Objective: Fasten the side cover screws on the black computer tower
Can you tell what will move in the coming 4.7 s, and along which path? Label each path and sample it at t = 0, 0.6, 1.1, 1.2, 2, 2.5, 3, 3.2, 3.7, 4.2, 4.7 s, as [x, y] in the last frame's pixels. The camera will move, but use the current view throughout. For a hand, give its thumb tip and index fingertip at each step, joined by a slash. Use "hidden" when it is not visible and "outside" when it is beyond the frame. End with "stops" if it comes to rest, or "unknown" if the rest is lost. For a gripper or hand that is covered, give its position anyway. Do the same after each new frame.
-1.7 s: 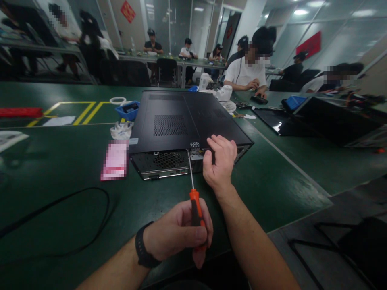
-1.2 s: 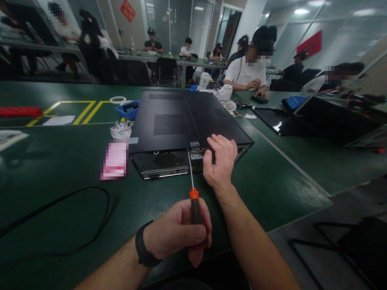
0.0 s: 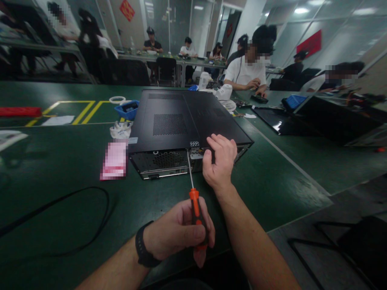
left hand: [202, 232]/[207, 227] [202, 233]/[209, 229] [201, 233]/[207, 229] [202, 233]/[209, 227] [202, 238]/[214, 226] [202, 237]/[211, 224] [202, 235]/[209, 227] [200, 244]/[213, 228] [201, 240]/[207, 230] [202, 239]/[211, 228] [200, 244]/[211, 227]

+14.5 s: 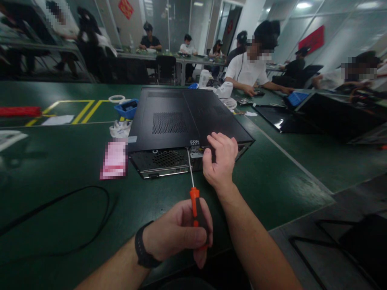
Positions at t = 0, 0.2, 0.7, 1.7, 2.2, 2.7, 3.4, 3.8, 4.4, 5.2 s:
left hand: [201, 237]/[209, 229] [199, 236]/[208, 228] [198, 240]/[205, 230] [204, 239]/[216, 224] [206, 239]/[210, 234] [208, 239]/[210, 234] [206, 236]/[209, 233] [204, 237]/[216, 229] [205, 236]/[215, 230] [204, 234]/[208, 230]

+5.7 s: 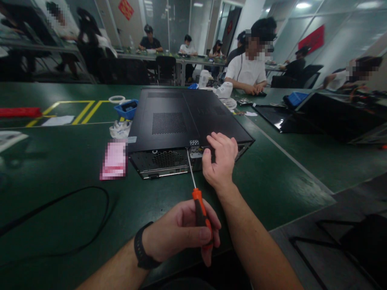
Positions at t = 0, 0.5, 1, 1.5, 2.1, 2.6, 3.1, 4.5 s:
left hand: [209, 236]/[216, 226] [206, 236]/[209, 230] [206, 236]/[211, 228] [205, 234]/[214, 225] [206, 234]/[216, 221] [202, 234]/[212, 225] [200, 233]/[204, 227] [203, 232]/[205, 232]
right hand: [207, 151]/[207, 138] [207, 151]/[207, 138] [207, 150]/[207, 137] [207, 151]/[207, 138] [207, 151]/[207, 138] [207, 150]/[207, 138] [207, 151]/[207, 138] [189, 153]/[185, 150]

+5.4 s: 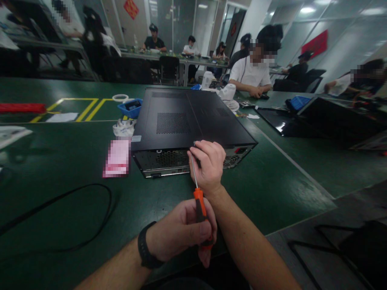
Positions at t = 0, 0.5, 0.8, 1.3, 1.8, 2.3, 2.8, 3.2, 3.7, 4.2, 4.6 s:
orange and black screwdriver: [200, 200] [199, 199] [200, 198] [201, 199] [201, 200] [201, 200] [201, 200] [200, 202] [209, 199] [211, 197] [216, 196]
left hand: [208, 228]/[213, 229] [207, 232]/[210, 230] [209, 230]/[214, 229] [209, 227]/[219, 228] [209, 230]/[217, 229] [212, 227]/[219, 228] [211, 226]/[218, 227] [209, 205]/[215, 223] [206, 188]/[200, 201] [184, 157]/[188, 142] [182, 152]/[187, 141]
right hand: [190, 154]/[190, 150] [191, 154]/[190, 151] [191, 154]/[191, 151] [192, 153]/[192, 151] [192, 154]/[191, 151] [191, 157]/[193, 149] [198, 165]/[199, 153] [220, 241]/[227, 200] [207, 218]/[211, 199] [211, 214]/[212, 207] [219, 209]/[219, 203]

